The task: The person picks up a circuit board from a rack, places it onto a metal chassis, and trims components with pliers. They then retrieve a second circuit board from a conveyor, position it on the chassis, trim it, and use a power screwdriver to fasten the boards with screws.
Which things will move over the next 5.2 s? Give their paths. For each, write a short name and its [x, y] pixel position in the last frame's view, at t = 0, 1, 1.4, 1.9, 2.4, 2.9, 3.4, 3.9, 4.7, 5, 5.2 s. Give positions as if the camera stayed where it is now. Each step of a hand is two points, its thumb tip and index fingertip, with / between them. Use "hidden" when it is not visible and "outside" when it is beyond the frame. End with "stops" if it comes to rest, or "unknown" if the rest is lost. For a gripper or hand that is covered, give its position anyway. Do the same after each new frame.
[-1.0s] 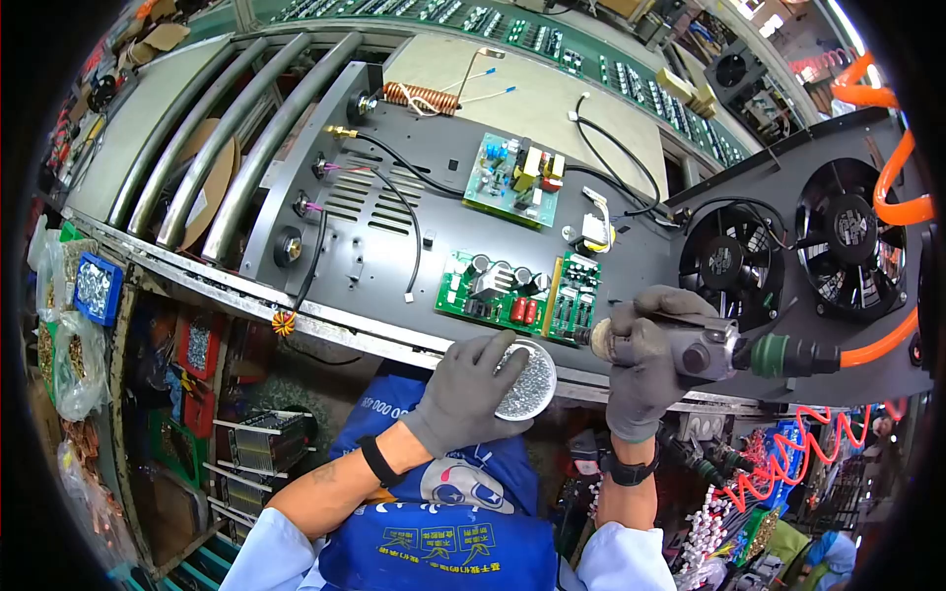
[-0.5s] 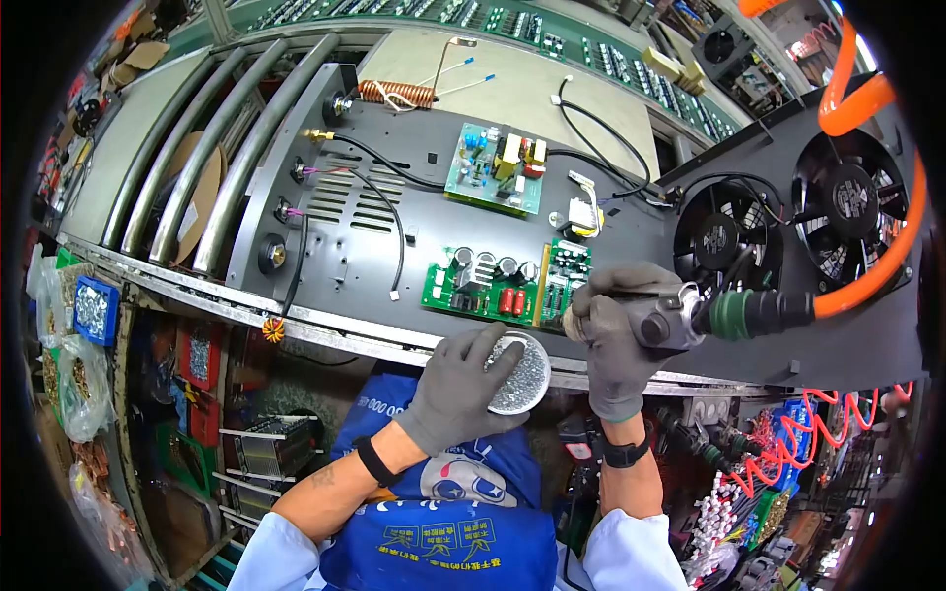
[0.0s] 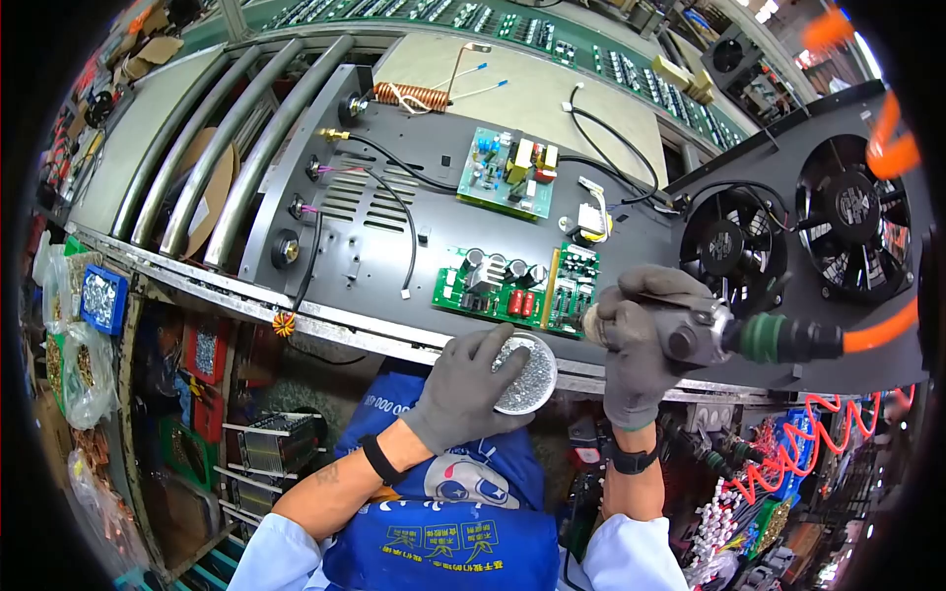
pneumatic screwdriver with orange hose: [707, 335] [642, 342] [695, 316] [669, 307] [653, 350] [647, 349] [662, 341] [517, 241] [677, 342] [667, 349] [668, 351]
right hand: [615, 306]/[644, 278] [553, 328]/[581, 302] [602, 302]/[634, 270] [577, 294]/[603, 266] [568, 333]/[600, 300] [561, 331]/[593, 301] [533, 321]/[572, 272] [421, 252]/[431, 227] [574, 320]/[609, 278] [575, 329]/[609, 295] [578, 328]/[612, 296]

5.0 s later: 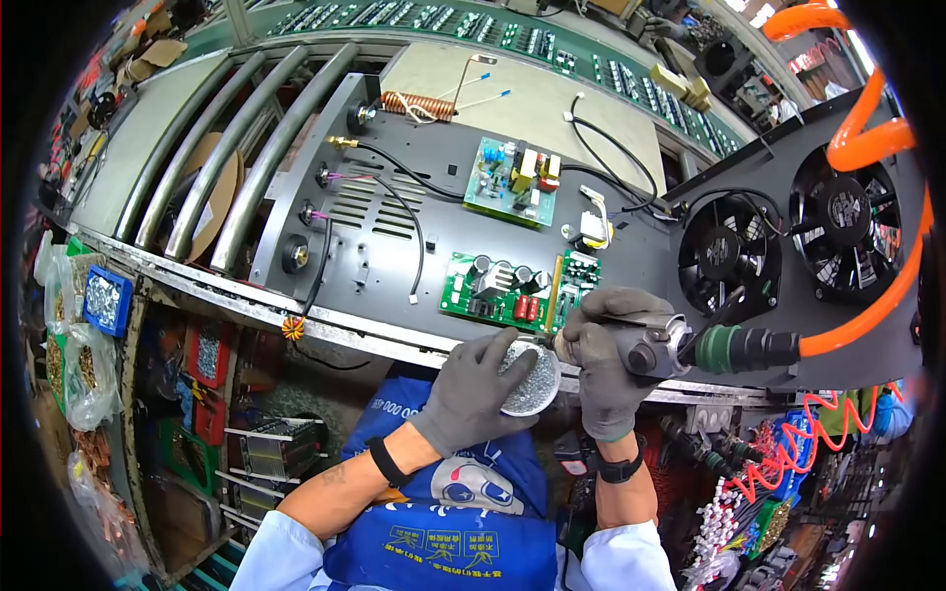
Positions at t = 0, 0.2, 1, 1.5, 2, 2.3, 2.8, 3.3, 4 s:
pneumatic screwdriver with orange hose: [668, 349] [668, 350] [710, 301] [666, 231] [701, 318] [663, 349] [652, 347] [696, 281] [526, 163]
right hand: [581, 331]/[613, 299] [583, 330]/[615, 300] [614, 284]/[648, 245] [596, 221]/[609, 205] [602, 292]/[630, 263] [576, 336]/[612, 303] [575, 333]/[606, 303] [556, 272]/[590, 219] [444, 183]/[456, 168]

